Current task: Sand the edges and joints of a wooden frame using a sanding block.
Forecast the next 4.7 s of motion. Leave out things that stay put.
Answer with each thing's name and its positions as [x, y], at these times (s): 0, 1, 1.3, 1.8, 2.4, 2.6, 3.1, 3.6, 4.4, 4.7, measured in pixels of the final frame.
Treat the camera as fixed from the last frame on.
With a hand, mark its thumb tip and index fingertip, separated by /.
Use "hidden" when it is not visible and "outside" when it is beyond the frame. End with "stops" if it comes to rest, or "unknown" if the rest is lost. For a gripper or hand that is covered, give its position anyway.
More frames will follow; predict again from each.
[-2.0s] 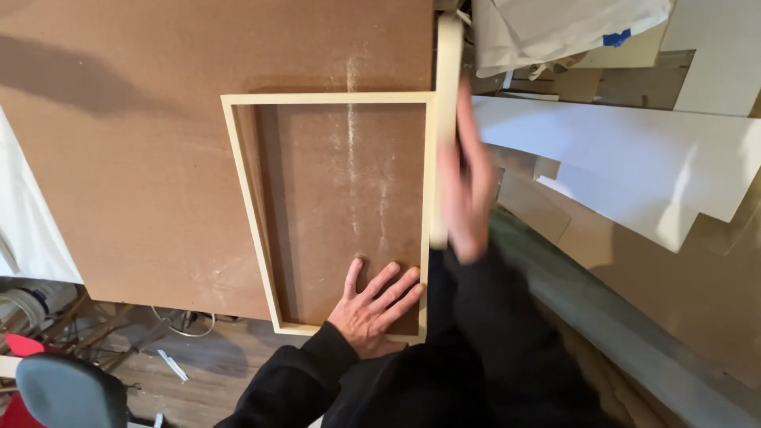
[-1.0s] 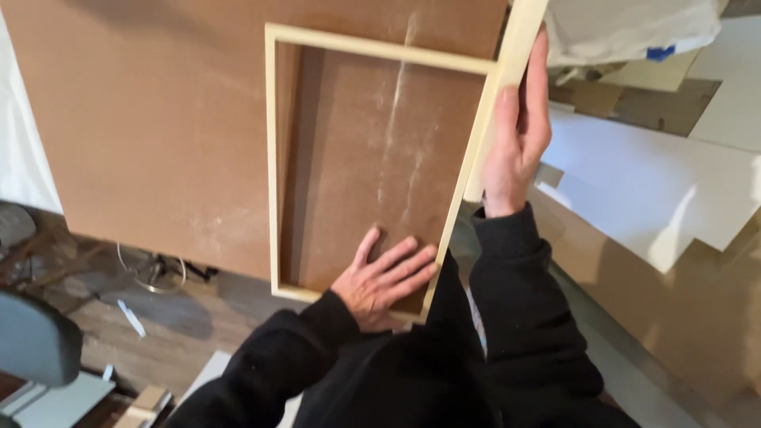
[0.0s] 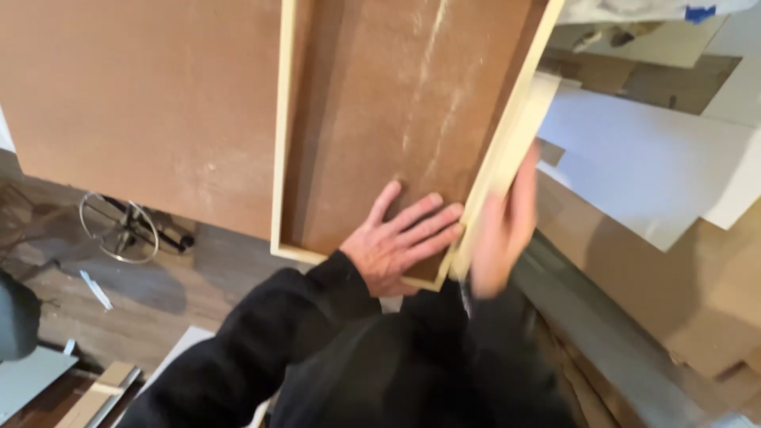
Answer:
light wooden rectangular frame: [398, 113] [389, 123] [383, 106] [386, 104] [378, 103] [384, 107] [378, 110] [378, 107] [375, 115] [382, 113]
long pale sanding block: [504, 176] [481, 116] [451, 275] [458, 251] [452, 269] [490, 128] [478, 127] [472, 146] [447, 247] [461, 177]
left hand: [413, 289]/[460, 214] [423, 276]/[456, 216] [418, 276]/[450, 215] [421, 272]/[450, 214] [418, 276]/[444, 215] [420, 274]/[448, 212] [417, 279]/[440, 216] [419, 274]/[444, 215] stops
right hand: [503, 169]/[535, 131] [495, 98]/[490, 90] [447, 280]/[456, 247] [451, 257]/[464, 222] [446, 270]/[455, 237] [477, 147]/[498, 110] [466, 161]/[488, 127] [460, 179]/[481, 147] [446, 248]/[459, 215] [452, 198]/[471, 168]

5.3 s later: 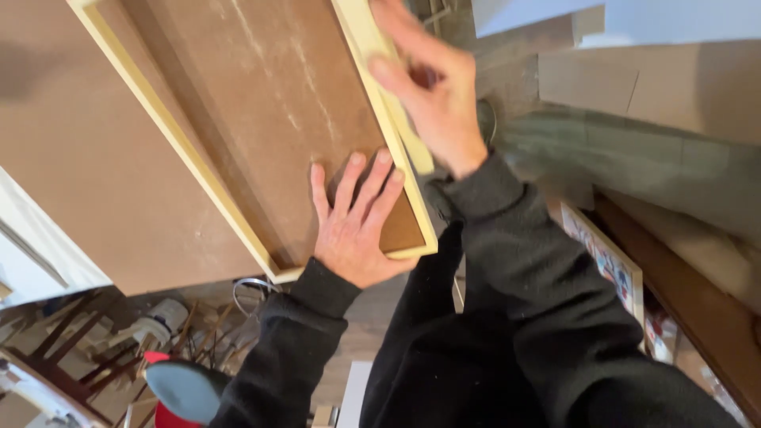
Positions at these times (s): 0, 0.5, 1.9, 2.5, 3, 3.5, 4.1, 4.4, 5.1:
light wooden rectangular frame: [264, 113] [274, 101] [301, 96] [305, 151] [310, 157] [300, 138] [291, 126] [299, 124] [308, 114]
long pale sanding block: [380, 71] [380, 32] outside [425, 50] [436, 115] [405, 85] [403, 104] [376, 9] [405, 174]
left hand: [421, 251]/[396, 174] [422, 252]/[402, 170] [423, 273]/[413, 172] [434, 261]/[410, 168] [440, 249]/[405, 162] [434, 250]/[404, 167] [428, 247]/[399, 172] [429, 260]/[403, 175] [431, 260]/[406, 176]
right hand: [383, 91]/[386, 35] [376, 55]/outside outside [422, 19]/outside [433, 148]/[464, 84] [403, 129]/[426, 59] [404, 128]/[393, 65] [376, 44]/outside [405, 181]/[411, 117]

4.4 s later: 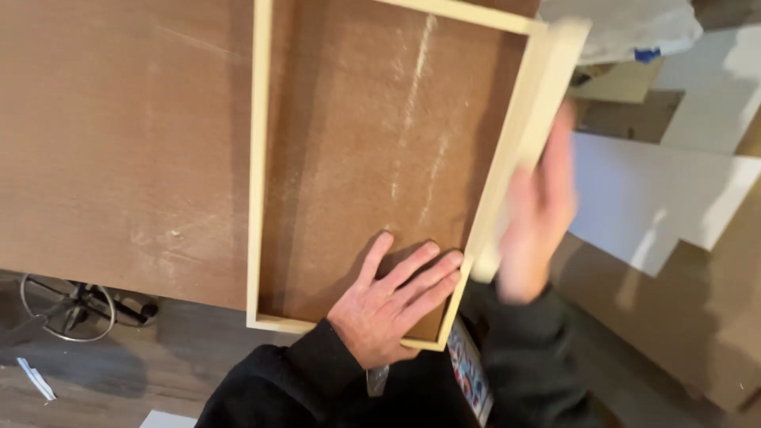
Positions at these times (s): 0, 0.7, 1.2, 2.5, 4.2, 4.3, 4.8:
light wooden rectangular frame: [378, 172] [382, 165] [379, 165] [373, 187] [410, 192] stops
long pale sanding block: [531, 145] [473, 271] [474, 288] [484, 245] [524, 321] [523, 321] [519, 334]
left hand: [437, 347]/[455, 265] [429, 344]/[452, 265] [425, 341]/[452, 261] [418, 340]/[457, 256] [488, 125]/[482, 83] [488, 167]/[491, 113] [437, 376]/[450, 327]
right hand: [521, 170]/[556, 118] [470, 277]/[503, 230] [463, 294]/[489, 255] [475, 255]/[506, 214] [524, 319]/[546, 296] [523, 321]/[545, 298] [521, 333]/[544, 310]

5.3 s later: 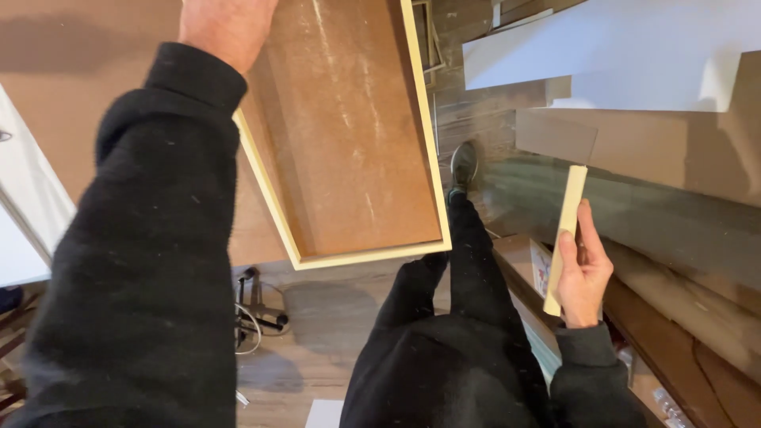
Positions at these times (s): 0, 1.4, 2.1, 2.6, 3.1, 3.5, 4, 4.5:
light wooden rectangular frame: [333, 119] [330, 170] [314, 177] [319, 169] [323, 179] [322, 187] [322, 180] [329, 196]
long pale sanding block: [566, 238] [558, 248] [471, 295] [512, 261] [473, 223] [463, 221] [466, 213] [454, 178]
left hand: [277, 10]/[272, 8] [212, 198]/[206, 197] [304, 244]/[275, 217] [417, 264]/[430, 241] [415, 243]/[428, 200] [443, 251]/[436, 183] [440, 253]/[436, 178] [443, 253]/[435, 175]
right hand: [566, 237]/[584, 208] [571, 248]/[560, 198] [484, 304]/[471, 261] [516, 266]/[528, 217] [472, 234]/[483, 190] [460, 236]/[475, 189] [463, 227]/[482, 183] [454, 188]/[474, 144]

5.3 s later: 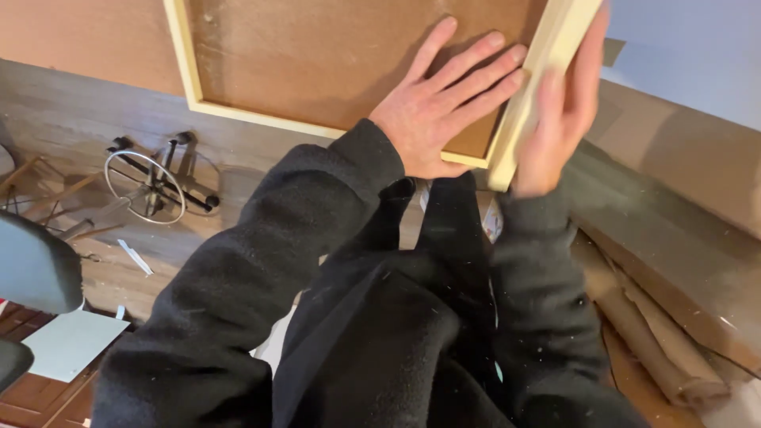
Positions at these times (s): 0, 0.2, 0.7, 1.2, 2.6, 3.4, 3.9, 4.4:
light wooden rectangular frame: [359, 45] [356, 35] [374, 37] [356, 32] [352, 6] [368, 2] [375, 7] [362, 12]
long pale sanding block: [542, 81] [514, 146] [522, 148] [555, 55] outside outside outside [576, 1]
left hand: [473, 169]/[516, 69] [477, 174]/[521, 69] [481, 176]/[524, 69] [476, 169]/[521, 67] [470, 169]/[516, 71] [443, 179]/[487, 101] [442, 179]/[486, 102] [448, 179]/[498, 97]
right hand: [550, 82]/[592, 27] [517, 140]/[556, 89] [520, 141]/[560, 88] [543, 81]/[590, 28] [574, 6]/outside outside [573, 11]/outside [567, 14]/outside

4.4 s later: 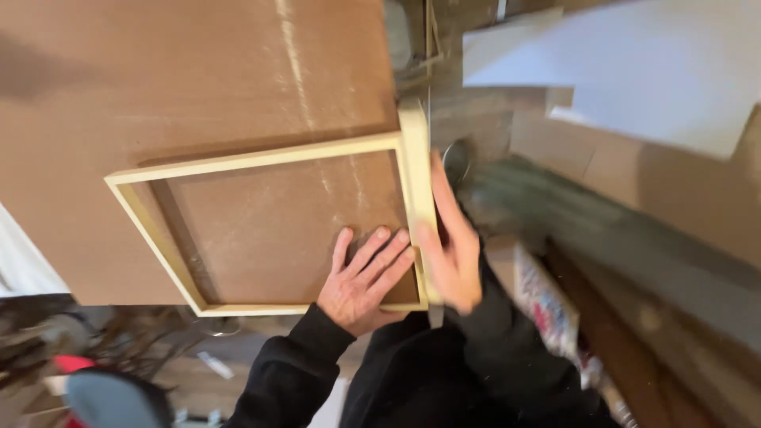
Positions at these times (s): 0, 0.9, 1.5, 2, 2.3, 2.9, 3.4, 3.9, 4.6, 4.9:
long pale sanding block: [420, 200] [419, 145] [430, 262] [426, 288] [428, 276] [442, 253] [434, 318] [439, 265] [433, 311] [420, 194]
left hand: [401, 313]/[410, 249] [411, 320]/[403, 242] [418, 315]/[412, 239] [419, 308]/[408, 237] [418, 309]/[410, 237] [424, 312]/[412, 235] [414, 306]/[409, 241] [420, 302]/[411, 236] [418, 308]/[407, 242] [412, 313]/[409, 242]
right hand: [417, 210]/[431, 154] [419, 163]/[447, 104] [420, 268]/[444, 217] [421, 285]/[439, 235] [420, 287]/[444, 236] [434, 282]/[458, 236] [426, 318]/[447, 270] [427, 289]/[452, 237] [427, 310]/[444, 264] [418, 186]/[436, 139]

